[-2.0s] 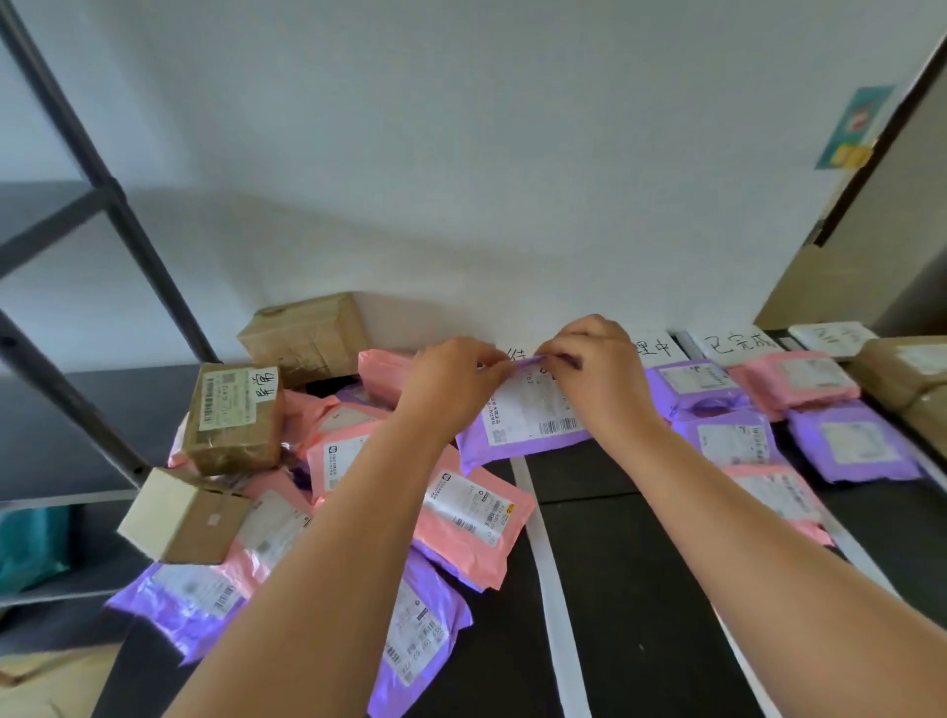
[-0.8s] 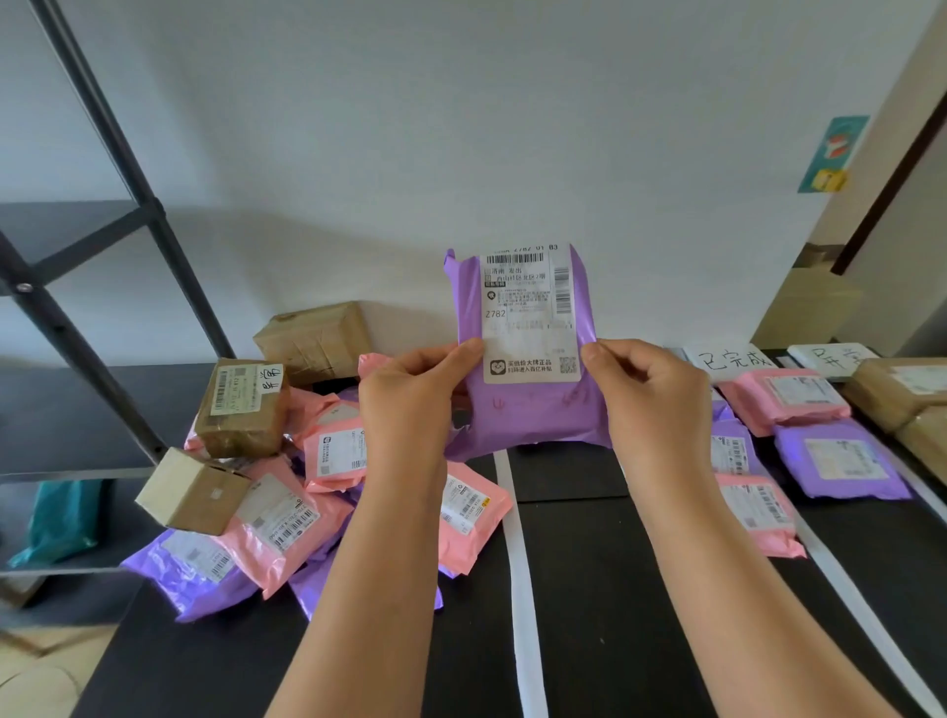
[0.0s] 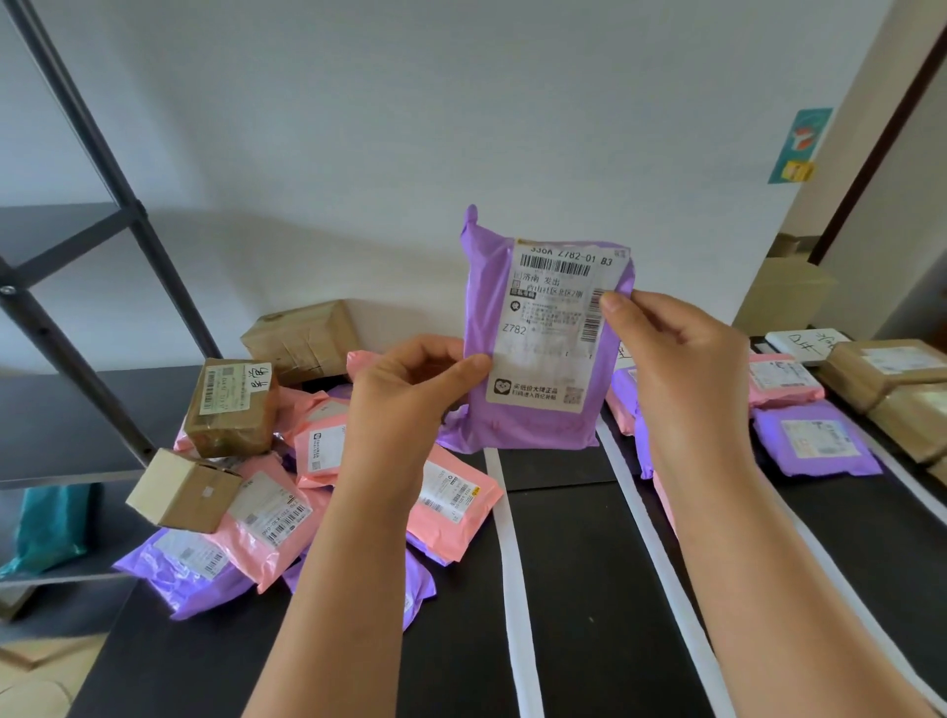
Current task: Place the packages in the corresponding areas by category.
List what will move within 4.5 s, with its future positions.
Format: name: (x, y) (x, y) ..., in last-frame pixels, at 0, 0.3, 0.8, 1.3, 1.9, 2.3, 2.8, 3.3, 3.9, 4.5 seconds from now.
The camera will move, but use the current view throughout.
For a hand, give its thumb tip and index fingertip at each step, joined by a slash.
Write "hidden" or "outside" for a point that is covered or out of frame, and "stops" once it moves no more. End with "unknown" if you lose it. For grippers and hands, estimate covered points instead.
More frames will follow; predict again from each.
purple mailer bag: (540, 338) (547, 343) (556, 313) (530, 372) (553, 375) (573, 389) (766, 538) outside outside outside
left hand: (481, 362)/(480, 364) (487, 328)/(472, 317) (482, 312)/(470, 309) (450, 301)/(460, 311) (488, 357)/(488, 345) (526, 393)/(524, 382) (693, 501)/(698, 499) outside outside outside/(938, 517)
right hand: (609, 296)/(599, 305) (612, 309)/(606, 301) (626, 324)/(620, 298) (603, 331)/(590, 309) (609, 347)/(608, 341) (632, 391)/(628, 391) (891, 531)/(911, 496) outside outside outside

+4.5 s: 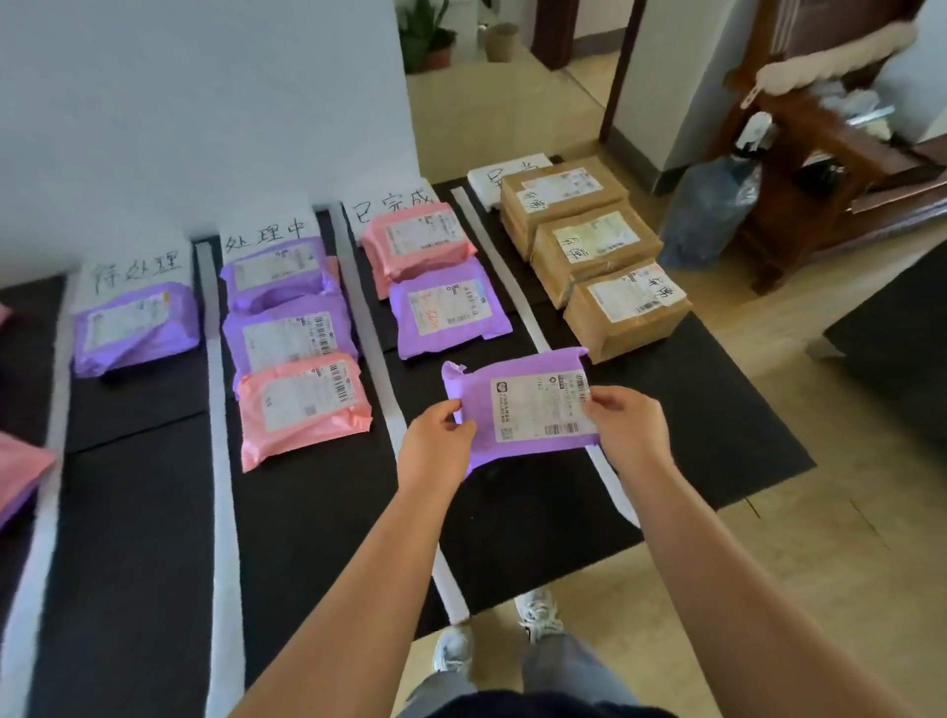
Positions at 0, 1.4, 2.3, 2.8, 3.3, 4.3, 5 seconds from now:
purple mailer bag: (525, 406) (488, 337) outside stops
pink mailer bag: (18, 468) (18, 468) (18, 468) (18, 468) (18, 468) (9, 475) outside
left hand: (464, 419)/(457, 394) (431, 388)/(412, 365) outside outside outside outside outside
right hand: (585, 402)/(587, 388) (505, 339)/(501, 317) outside outside outside outside outside

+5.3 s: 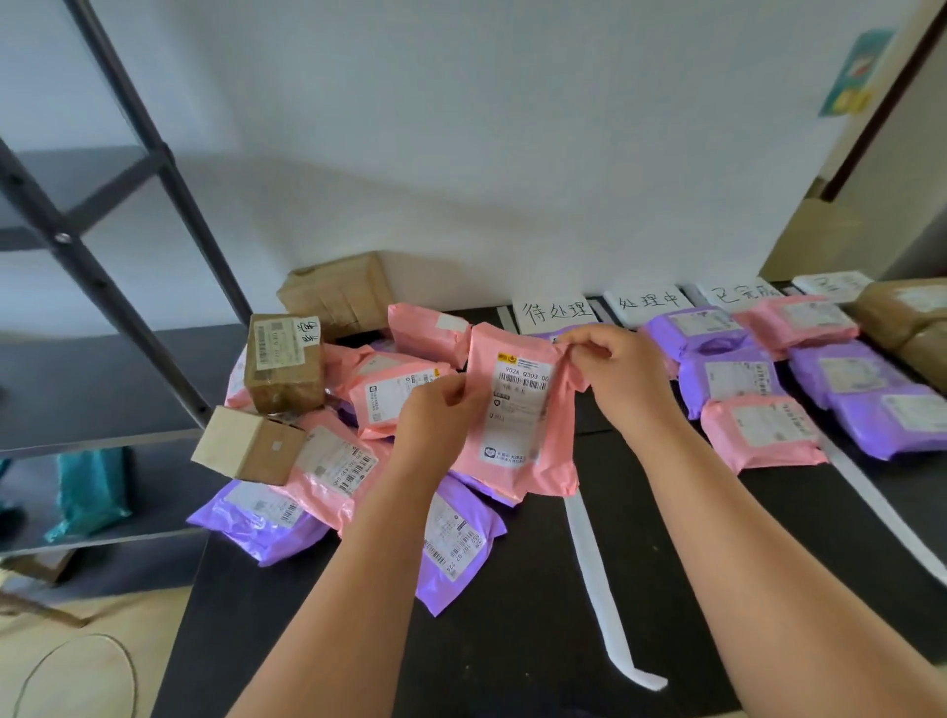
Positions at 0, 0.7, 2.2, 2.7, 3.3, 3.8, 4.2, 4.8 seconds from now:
pink mailer bag: (515, 415) (501, 357) (517, 351) (532, 324) (535, 328) (537, 313) (540, 316) (586, 444)
left hand: (484, 384)/(488, 399) (455, 341)/(465, 352) (461, 302)/(463, 308) (460, 297)/(470, 308) (483, 325)/(488, 334) (482, 367)/(489, 330) (480, 367)/(487, 340) (531, 435)/(542, 437)
right hand: (584, 351)/(557, 350) (538, 344)/(540, 350) (579, 293)/(586, 282) (579, 296)/(583, 296) (588, 305)/(584, 304) (581, 306)/(585, 292) (585, 323)/(586, 308) (637, 411)/(648, 381)

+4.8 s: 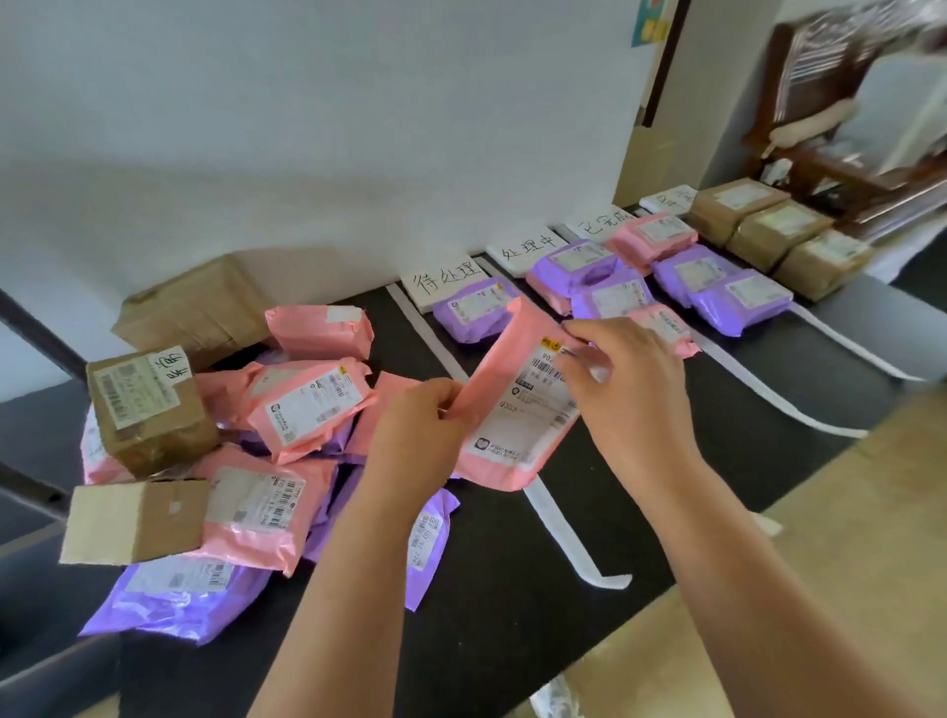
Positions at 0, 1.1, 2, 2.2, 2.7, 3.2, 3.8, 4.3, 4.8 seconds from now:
pink mailer bag: (518, 400) (761, 409) (675, 406) (667, 404) (674, 396) (683, 391) stops
purple mailer bag with red writing: (419, 536) (419, 536) (419, 536) (419, 536) (419, 536) (419, 536) (419, 536) (419, 536) (388, 529)
left hand: (468, 408)/(478, 406) (762, 404)/(740, 386) (682, 398)/(678, 396) (683, 393)/(671, 384) (692, 385)/(660, 371) (651, 437)/(611, 402) (485, 675)/(448, 624) (416, 629)/(396, 587) (396, 607)/(381, 553)
right hand: (560, 355)/(563, 324) (921, 395)/(914, 397) (746, 360)/(734, 355) (735, 362)/(721, 359) (735, 348)/(720, 342) (687, 371)/(670, 368) (552, 561)/(533, 542) (460, 510)/(455, 506) (435, 498)/(435, 487)

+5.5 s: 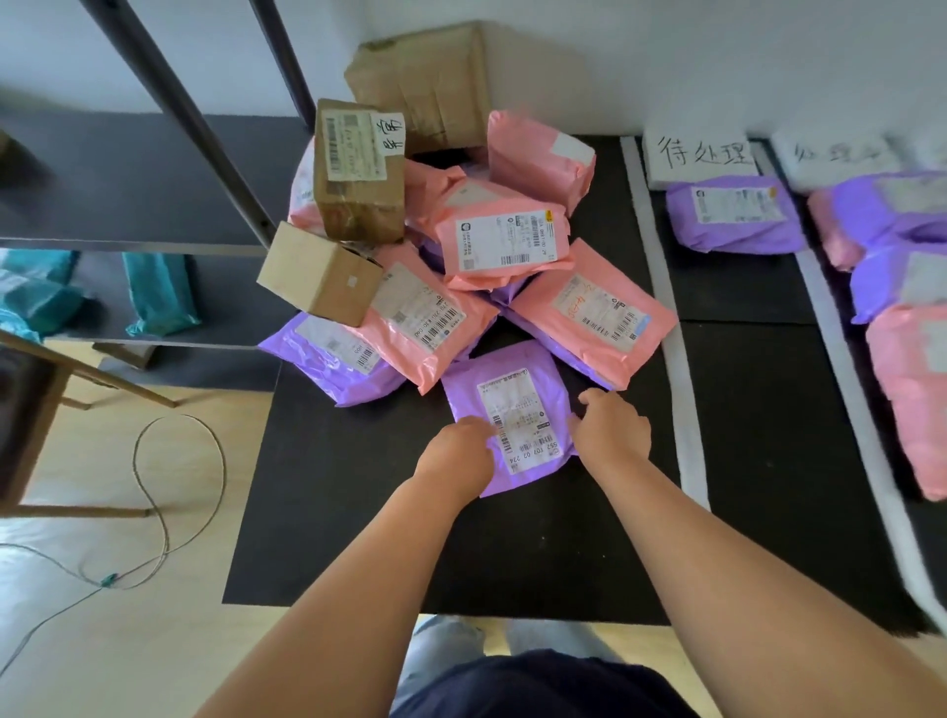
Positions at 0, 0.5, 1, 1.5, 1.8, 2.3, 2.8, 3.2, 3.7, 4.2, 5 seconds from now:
purple mailer bag with red writing: (512, 417) (509, 425) (572, 378) (566, 293) (552, 250) (548, 216) (543, 207) (545, 236) (549, 216) (588, 258) (648, 325)
left hand: (476, 443)/(491, 422) (471, 459)/(491, 445) (532, 357)/(536, 316) (507, 284)/(499, 310) (492, 258)/(496, 280) (501, 263)/(520, 263) (450, 224)/(462, 250) (443, 197)/(464, 208) (454, 212)/(470, 238) (491, 260)/(507, 284) (542, 366)/(552, 371)
right hand: (574, 412)/(584, 402) (572, 425)/(569, 426) (609, 321)/(591, 317) (680, 242)/(683, 196) (675, 259)/(683, 237) (647, 239)/(672, 217) (667, 214)/(667, 222) (674, 203)/(678, 202) (678, 232)/(683, 236) (720, 206)/(747, 134) (789, 327)/(772, 314)

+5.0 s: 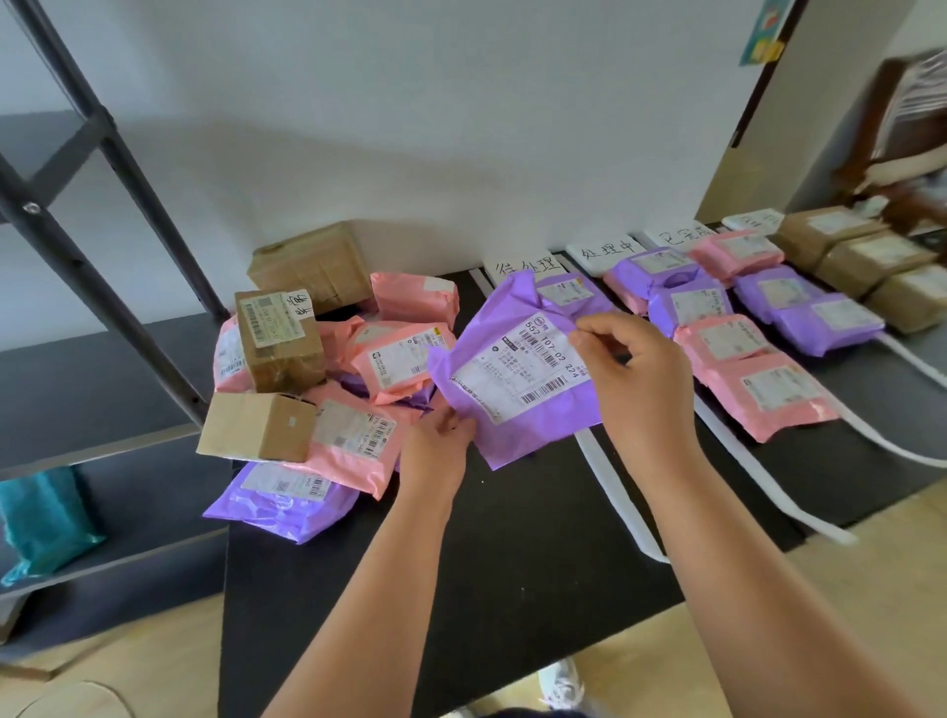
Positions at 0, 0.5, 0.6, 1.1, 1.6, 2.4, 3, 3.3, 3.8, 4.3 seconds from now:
purple mailer bag with red writing: (525, 370) (594, 367) (614, 364) (618, 377) (586, 350) (591, 349) stops
left hand: (469, 419)/(476, 420) (548, 377)/(535, 377) (575, 373)/(571, 380) (595, 365)/(594, 369) (563, 346)/(563, 340) (573, 361)/(566, 351) (494, 425)/(478, 408) (415, 425)/(410, 402) (227, 447)/(210, 442) (249, 454)/(262, 451)
right hand: (582, 334)/(572, 330) (674, 343)/(690, 326) (697, 342)/(711, 331) (682, 350)/(675, 346) (640, 335)/(629, 324) (644, 346)/(638, 333) (571, 375)/(560, 365) (506, 374)/(497, 368) (326, 386)/(337, 386) (273, 399)/(288, 396)

